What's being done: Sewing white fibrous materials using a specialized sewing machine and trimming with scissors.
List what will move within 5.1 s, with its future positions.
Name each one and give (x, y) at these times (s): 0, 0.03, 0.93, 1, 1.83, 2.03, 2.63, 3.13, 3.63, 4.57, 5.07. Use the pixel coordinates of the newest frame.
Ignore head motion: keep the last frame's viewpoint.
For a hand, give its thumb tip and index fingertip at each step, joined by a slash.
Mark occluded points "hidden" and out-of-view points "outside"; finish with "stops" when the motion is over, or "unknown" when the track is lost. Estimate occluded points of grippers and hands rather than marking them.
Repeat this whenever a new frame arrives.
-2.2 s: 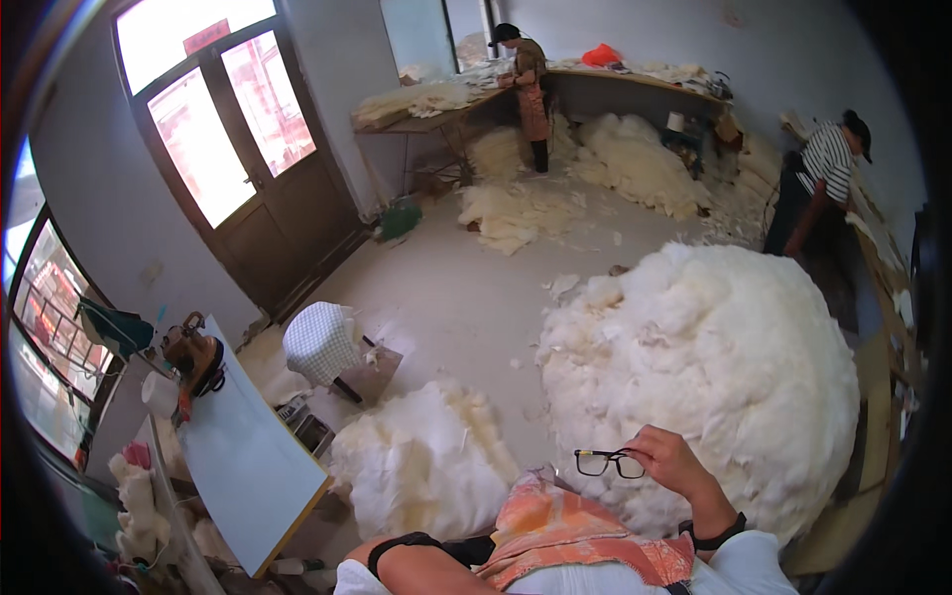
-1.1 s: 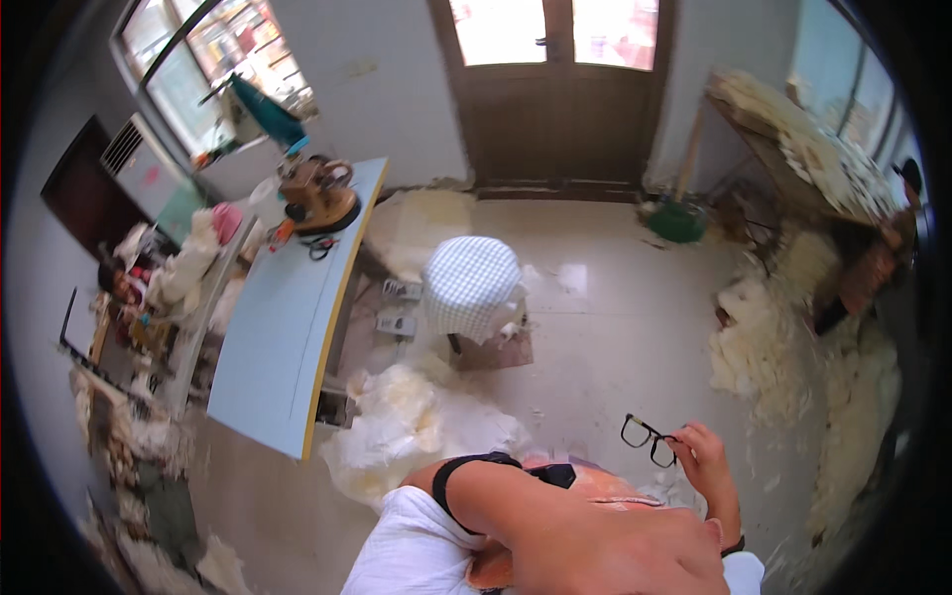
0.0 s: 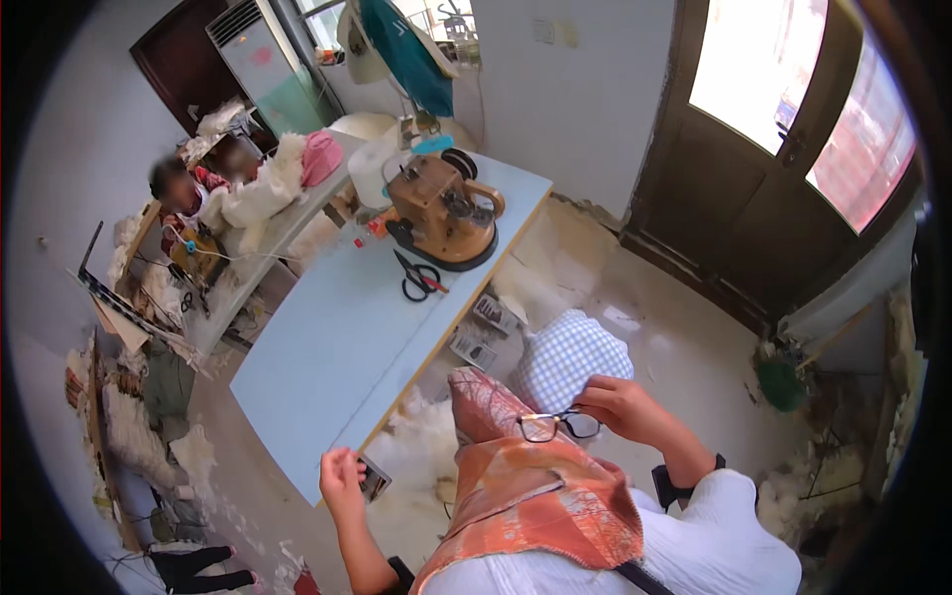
black-framed eyeglasses: (558, 425) (549, 419) (463, 227) (467, 219) (543, 264) (537, 281) (541, 291) (537, 294) (511, 254) (492, 353) (506, 314)
left hand: (345, 457)/(347, 453) (341, 462)/(342, 458) (408, 381)/(406, 384) (408, 382)/(406, 384) (412, 353)/(408, 354) (523, 292)/(510, 282) (533, 305)/(527, 303) (523, 305)/(516, 303) (495, 279)/(489, 272) (473, 378)/(472, 380) (489, 350)/(483, 349)
right hand: (584, 412)/(579, 405) (575, 403)/(569, 396) (483, 207)/(469, 203) (482, 198)/(470, 195) (555, 250)/(548, 246) (553, 270)/(543, 267) (555, 277)/(543, 271) (551, 279)/(544, 279) (528, 231)/(528, 229) (549, 113)/(541, 113) (527, 152)/(516, 152)

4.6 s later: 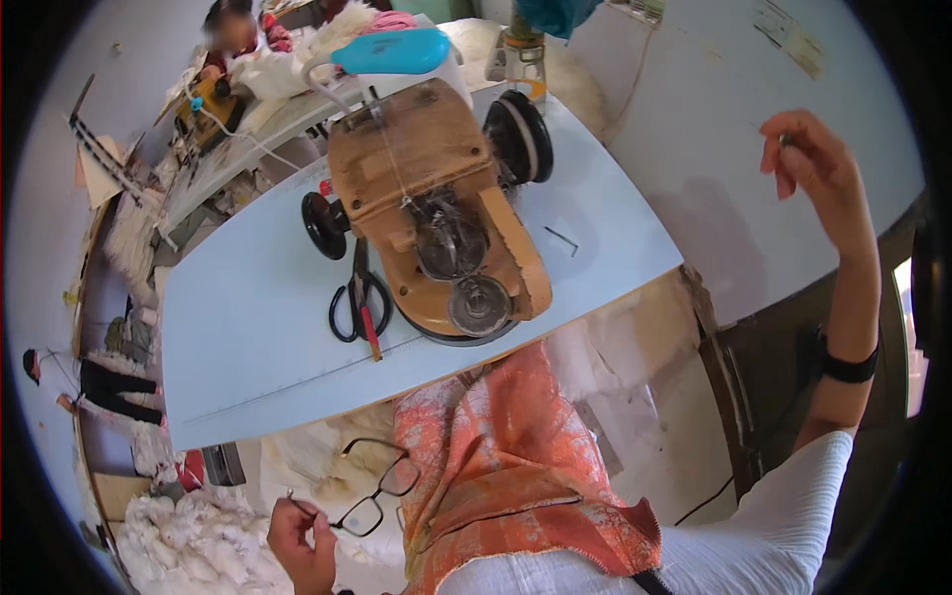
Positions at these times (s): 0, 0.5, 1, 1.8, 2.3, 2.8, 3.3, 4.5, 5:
black-framed eyeglasses: (378, 495) (417, 484) (491, 489) outside (783, 583) hidden hidden hidden hidden
small metal hex key: (562, 239) (562, 239) (562, 239) (562, 239) (562, 239) (562, 239) (562, 239) (627, 217) (612, 268)
black sewing machine handwheel: (323, 225) (323, 225) (323, 225) (323, 225) (323, 225) (323, 225) (323, 225) (342, 222) (347, 220)
left hand: (317, 516)/(314, 518) (342, 520)/(332, 515) (343, 543)/(306, 535) unknown
right hand: (779, 147)/(761, 136) (697, 231)/(663, 198) (594, 432)/(616, 384) outside/(776, 563) (823, 543)/(829, 537) (844, 478)/(865, 479) (585, 258)/(586, 238) (631, 238)/(629, 230) (617, 279)/(615, 275)

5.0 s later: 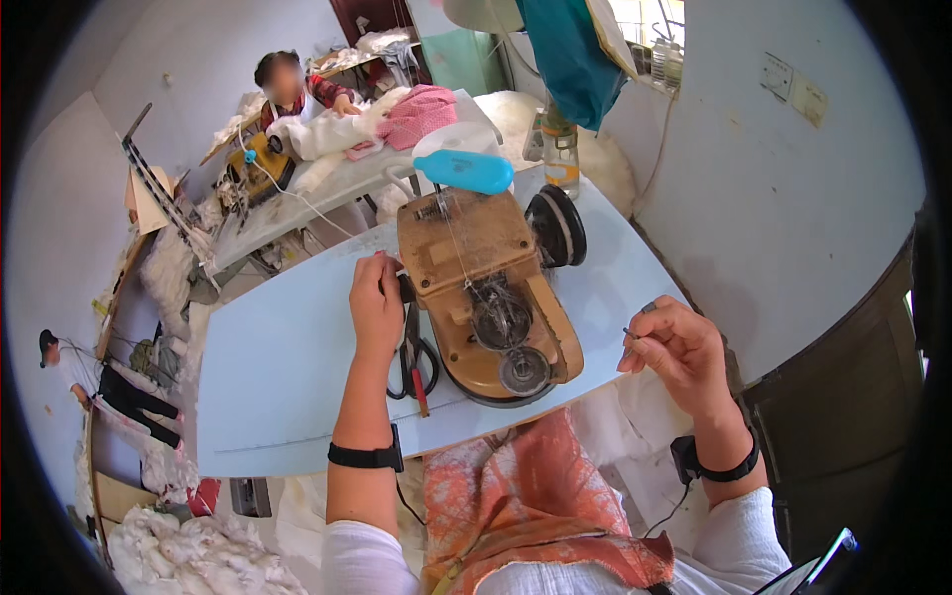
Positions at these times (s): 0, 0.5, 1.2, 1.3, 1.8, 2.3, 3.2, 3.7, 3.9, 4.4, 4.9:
small metal hex key: (631, 335) (620, 347) (623, 354) (625, 354) (623, 358) (625, 360) (629, 369) (631, 369) (623, 373) stops
left hand: (388, 266)/(393, 265) (387, 250)/(392, 267) (399, 249)/(400, 269) (400, 250)/(403, 269) (406, 248)/(408, 271) (400, 257)/(412, 272) (388, 247)/(391, 268) (376, 247)/(385, 261) (384, 240)/(396, 264) (383, 250)/(388, 268) (387, 243)/(392, 270)
right hand: (634, 344)/(632, 341) (622, 353)/(620, 348) (624, 357)/(624, 354) (624, 358)/(624, 355) (623, 363)/(623, 360) (626, 365)/(625, 363) (630, 374)/(627, 371) (633, 375)/(630, 372) (628, 377)/(624, 374) (623, 379)/(623, 375) (619, 380)/(618, 376)

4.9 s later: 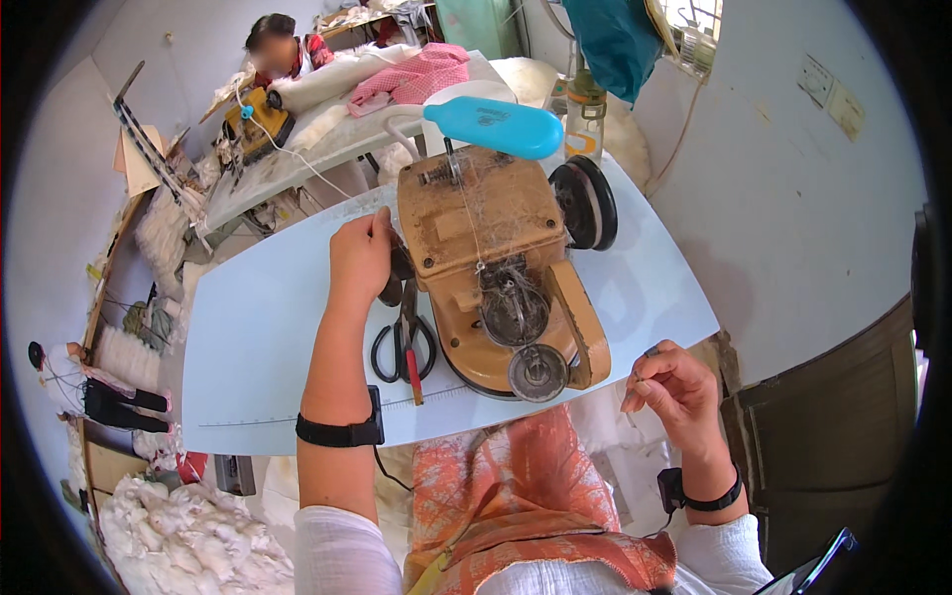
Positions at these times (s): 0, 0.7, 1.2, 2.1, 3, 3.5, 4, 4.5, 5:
small metal hex key: (635, 379) (648, 365) (520, 267) (496, 261) (502, 285) (505, 272) (508, 259) stops
black sewing machine handwheel: (393, 274) (395, 271) (373, 262) stops
left hand: (384, 208)/(388, 238) (390, 208)/(395, 239) (443, 271)/(436, 235) (469, 251)/(469, 240) (476, 292)/(476, 290) (536, 345)/(544, 318) (481, 246)/(481, 244) stops
right hand: (636, 386)/(635, 381) (649, 368)/(649, 365) (553, 273)/(550, 264) (520, 272)/(523, 259) (519, 284)/(514, 271) (558, 311)/(558, 298) (526, 276)/(526, 257) stops

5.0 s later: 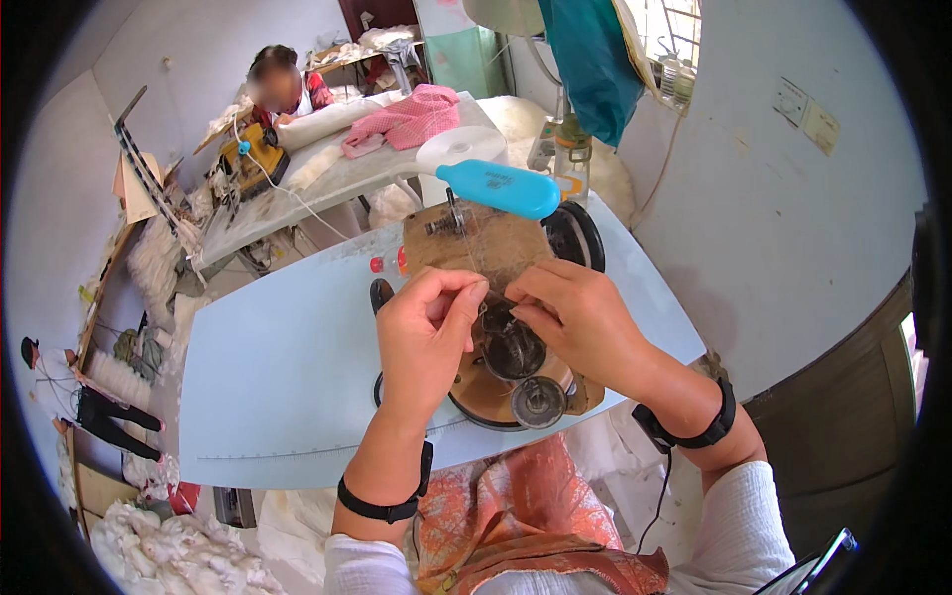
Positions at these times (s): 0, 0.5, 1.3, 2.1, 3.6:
small metal hex key: (503, 300) (505, 309) (500, 306) (614, 288) hidden
left hand: (481, 288)/(478, 286) (484, 305)/(486, 300) (479, 305)/(478, 304) (381, 392)/(375, 380) (355, 477)/(352, 469)
right hand: (523, 313)/(520, 299) (523, 315)/(524, 303) (520, 314)/(521, 303) (625, 293)/(624, 284) (628, 340)/(628, 330)

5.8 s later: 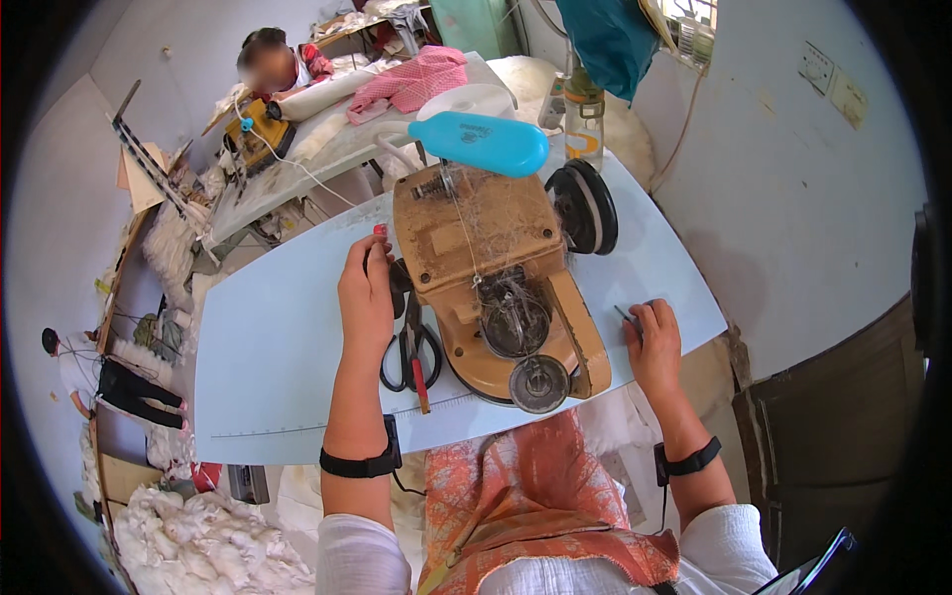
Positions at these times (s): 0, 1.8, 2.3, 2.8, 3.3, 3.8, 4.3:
red-handled tweezer brush: (418, 378) (389, 398) (558, 498) (576, 399) (555, 384) (549, 384) (568, 395)
left hand: (376, 246)/(383, 240) (387, 416)/(387, 407) (533, 490)/(534, 473) (374, 242)/(375, 234) (378, 241)/(387, 242) stops

